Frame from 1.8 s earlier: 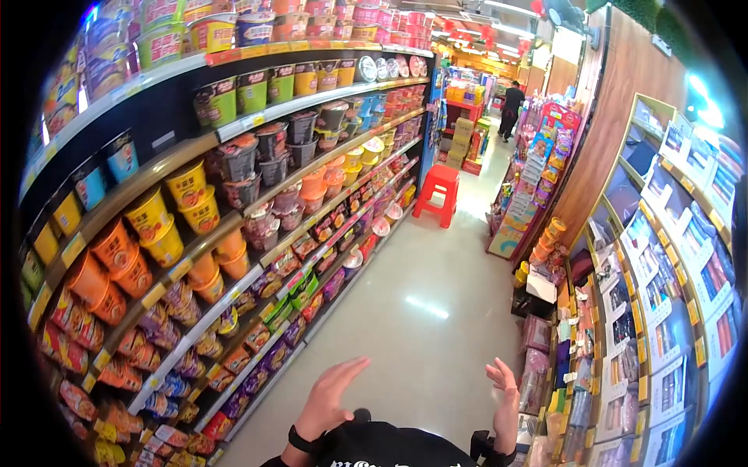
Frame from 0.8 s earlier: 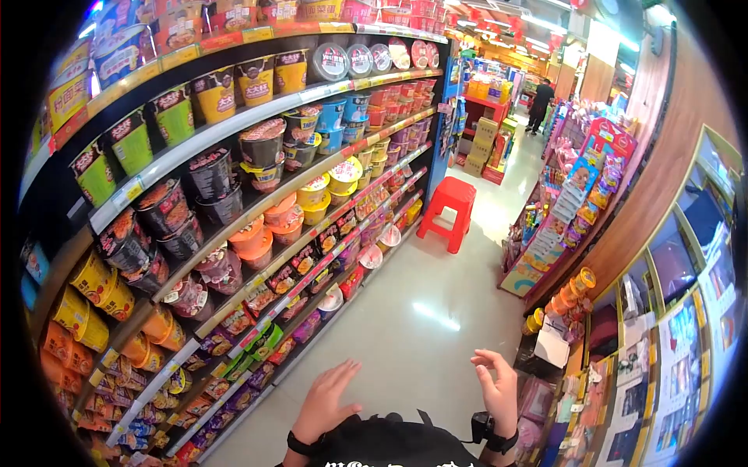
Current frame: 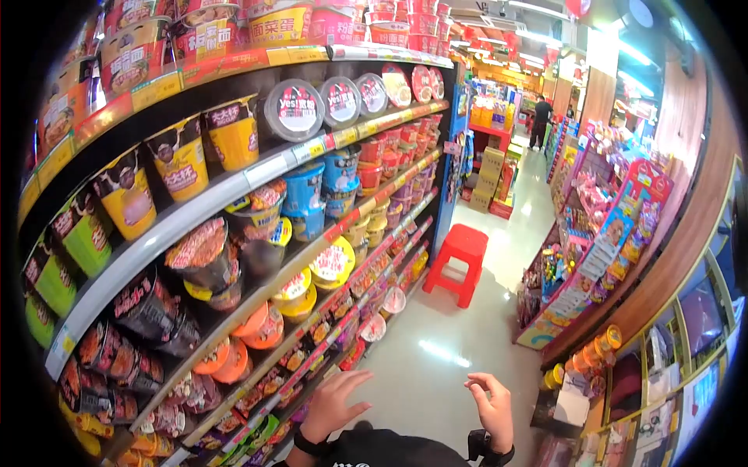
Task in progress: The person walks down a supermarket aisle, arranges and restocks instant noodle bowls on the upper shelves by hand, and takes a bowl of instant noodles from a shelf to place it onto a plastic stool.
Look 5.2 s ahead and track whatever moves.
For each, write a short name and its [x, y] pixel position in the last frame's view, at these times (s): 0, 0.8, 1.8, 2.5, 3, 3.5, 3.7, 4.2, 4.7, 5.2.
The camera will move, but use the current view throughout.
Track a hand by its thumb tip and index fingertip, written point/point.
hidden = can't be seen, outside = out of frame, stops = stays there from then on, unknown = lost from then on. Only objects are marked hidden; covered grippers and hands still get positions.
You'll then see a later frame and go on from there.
left hand: [375, 403]/[370, 377] [343, 287]/[338, 293] [320, 271]/[327, 277] [319, 280]/[327, 284] [316, 272]/[322, 277] [311, 268]/[313, 273] [309, 270]/[308, 274] [319, 260]/[320, 265] [336, 275]/[324, 285] [360, 301]/[338, 295]
right hand: [476, 386]/[473, 378] [372, 286]/[374, 286] [344, 270]/[349, 283] [345, 264]/[352, 272] [344, 264]/[347, 276] [341, 268]/[340, 281] [341, 271]/[341, 283] [339, 274]/[338, 286] [373, 266]/[369, 276] [458, 271]/[451, 283]

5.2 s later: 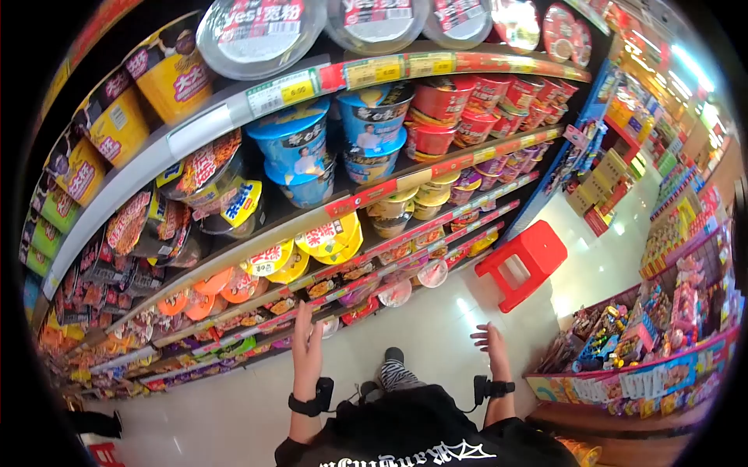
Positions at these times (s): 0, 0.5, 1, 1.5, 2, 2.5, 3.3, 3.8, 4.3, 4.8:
left hand: [320, 326]/[302, 302] [379, 308]/[389, 284] [557, 240]/[545, 224] [581, 205]/[559, 194] [586, 155]/[576, 150] [560, 142]/[535, 130] [591, 52]/[577, 6] outside outside outside
right hand: [490, 322]/[476, 328] [533, 328]/[517, 329] [613, 303]/[600, 303] [617, 290]/[606, 291] [634, 239]/[624, 239] [608, 147]/[596, 151] [635, 49]/[624, 36] outside outside outside

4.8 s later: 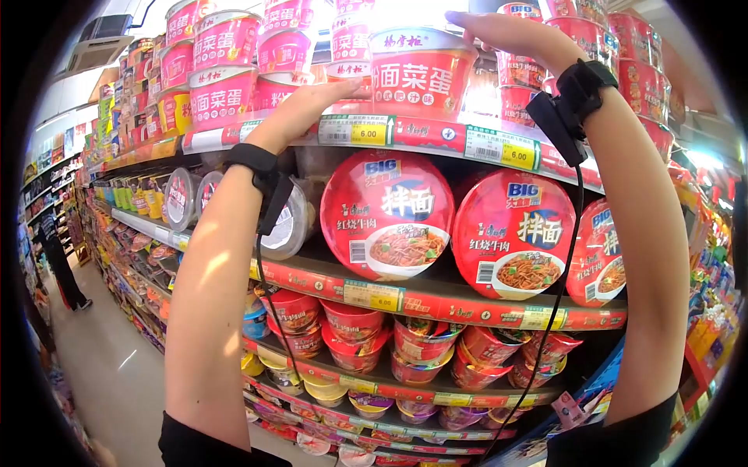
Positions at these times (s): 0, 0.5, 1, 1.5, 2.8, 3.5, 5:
orange noodle bowl: [421, 76] [415, 79] [434, 77] [474, 69] [480, 77] stops
orange noodle bowl: [354, 44] [354, 44] [354, 44] [354, 44] [354, 44] [353, 39] [346, 30]
orange noodle bowl: [356, 8] [356, 8] [356, 8] [356, 8] [356, 8] outside outside
left hand: [355, 82]/[364, 90] [349, 94]/[349, 91] [353, 97]/[346, 101] [362, 93]/[348, 105] [370, 111]/[348, 91] [361, 102]/[334, 87] [368, 109]/[325, 76]
right hand: [445, 36]/[450, 35] [409, 46]/[390, 36] [450, 32]/[452, 27] [522, 33]/[523, 27] [426, 48]/[432, 28] [357, 49]/[357, 43] [356, 49]/[355, 44]

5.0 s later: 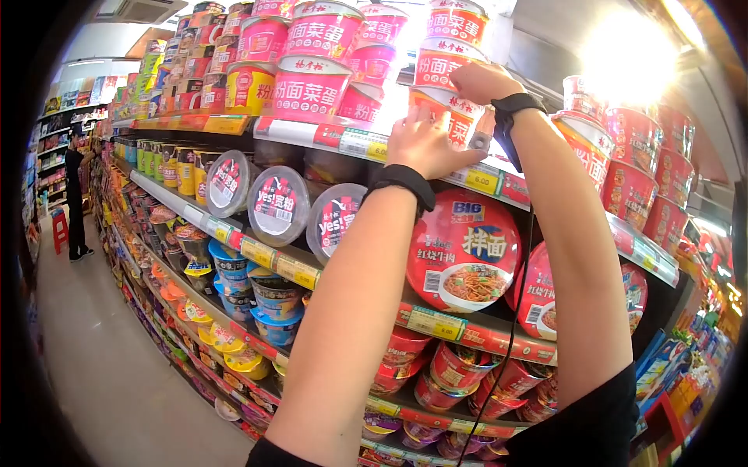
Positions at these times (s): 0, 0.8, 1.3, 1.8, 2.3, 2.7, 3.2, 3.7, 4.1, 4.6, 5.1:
orange noodle bowl: [446, 119] [500, 129] stops
orange noodle bowl: [446, 67] [505, 67] stops
orange noodle bowl: [455, 22] [494, 15] [516, 13] [508, 9] [516, 8] [540, 11] [585, 17] [624, 29] [640, 45] [628, 62] [585, 91]
right hand: [459, 90]/[458, 85] [529, 96]/[530, 88] [533, 4]/outside outside outside outside outside [649, 32]/[645, 41] [672, 58]/[655, 61] [655, 49]/[644, 60] [583, 64]/[617, 64]

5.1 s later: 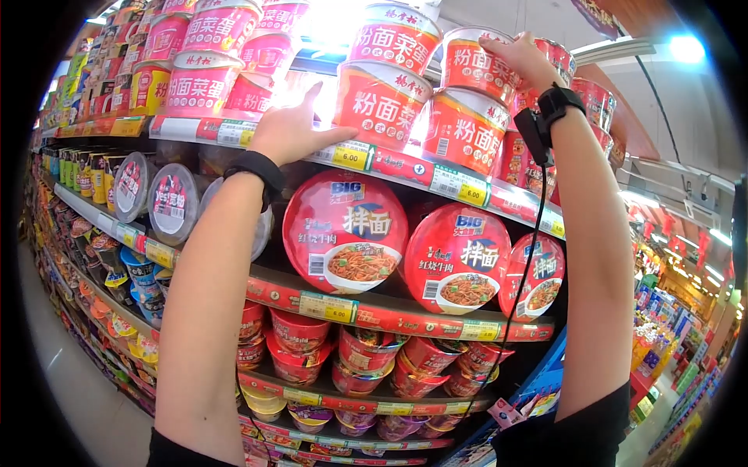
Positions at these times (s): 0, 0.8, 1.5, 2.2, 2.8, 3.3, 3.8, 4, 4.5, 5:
pink noodle bowl: [250, 97] [250, 97] [250, 97] [250, 97] [250, 97] [250, 97] [250, 97] [250, 97] [259, 94] [269, 92]
left hand: [353, 137]/[312, 87] [351, 137]/[310, 88] [354, 137]/[312, 90] [354, 139]/[313, 97] [350, 137]/[309, 91] [337, 141]/[315, 80] [190, 121]/[189, 64] [176, 128]/[173, 72] [168, 138]/[168, 85] [169, 138]/[168, 86]
right hand: [478, 37]/[522, 38] [474, 93]/[512, 59] [476, 139]/[499, 120] [501, 102]/[500, 96] [503, 118]/[506, 107] [431, 72]/[439, 57] [271, 50]/[276, 49] [280, 59]/[278, 59] [263, 78]/[267, 73] [255, 78]/[261, 71]

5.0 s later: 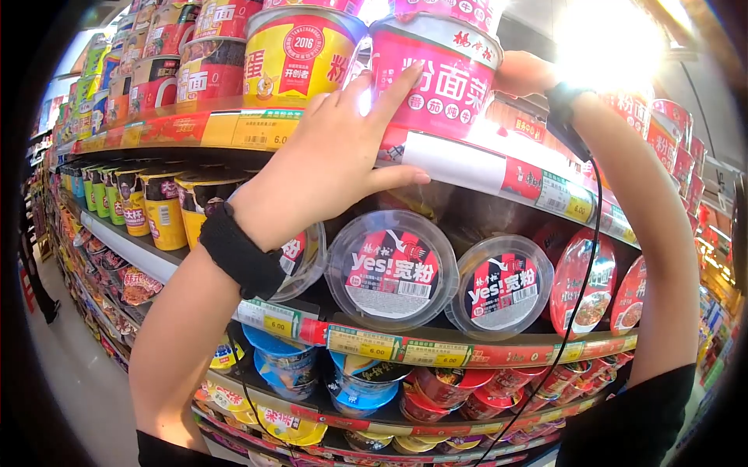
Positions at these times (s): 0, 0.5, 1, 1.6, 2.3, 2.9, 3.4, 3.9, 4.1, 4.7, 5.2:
pink noodle bowl: [435, 76] [443, 80] [453, 83] [444, 80] [439, 84] stops
pink noodle bowl: [494, 111] [499, 110] [523, 121] [541, 122] [545, 123] [550, 127] [546, 120] stops
pink noodle bowl: hidden [509, 51] [524, 55] [542, 42] [548, 42] [551, 40] [534, 41] stops
pink noodle bowl: hidden hidden [531, 19] [540, 13] [550, 5] outside outside outside outside outside hidden
left hand: [417, 174]/[416, 70] [421, 173]/[434, 78] [421, 174]/[438, 88] [418, 171]/[440, 84] [426, 185]/[454, 95] [429, 192]/[455, 102] [421, 202]/[436, 103] [414, 201]/[427, 104] [410, 195]/[424, 104] [413, 190]/[420, 110] [324, 63]/outside
right hand: [486, 91]/[481, 80] [510, 94]/[501, 86] [538, 88]/[528, 82] [537, 70]/[533, 59] [563, 81]/[557, 65] [558, 67]/[550, 62] [570, 68]/[561, 49] [567, 69]/[560, 52] [567, 70]/[563, 57] [564, 62]/[561, 56] outside

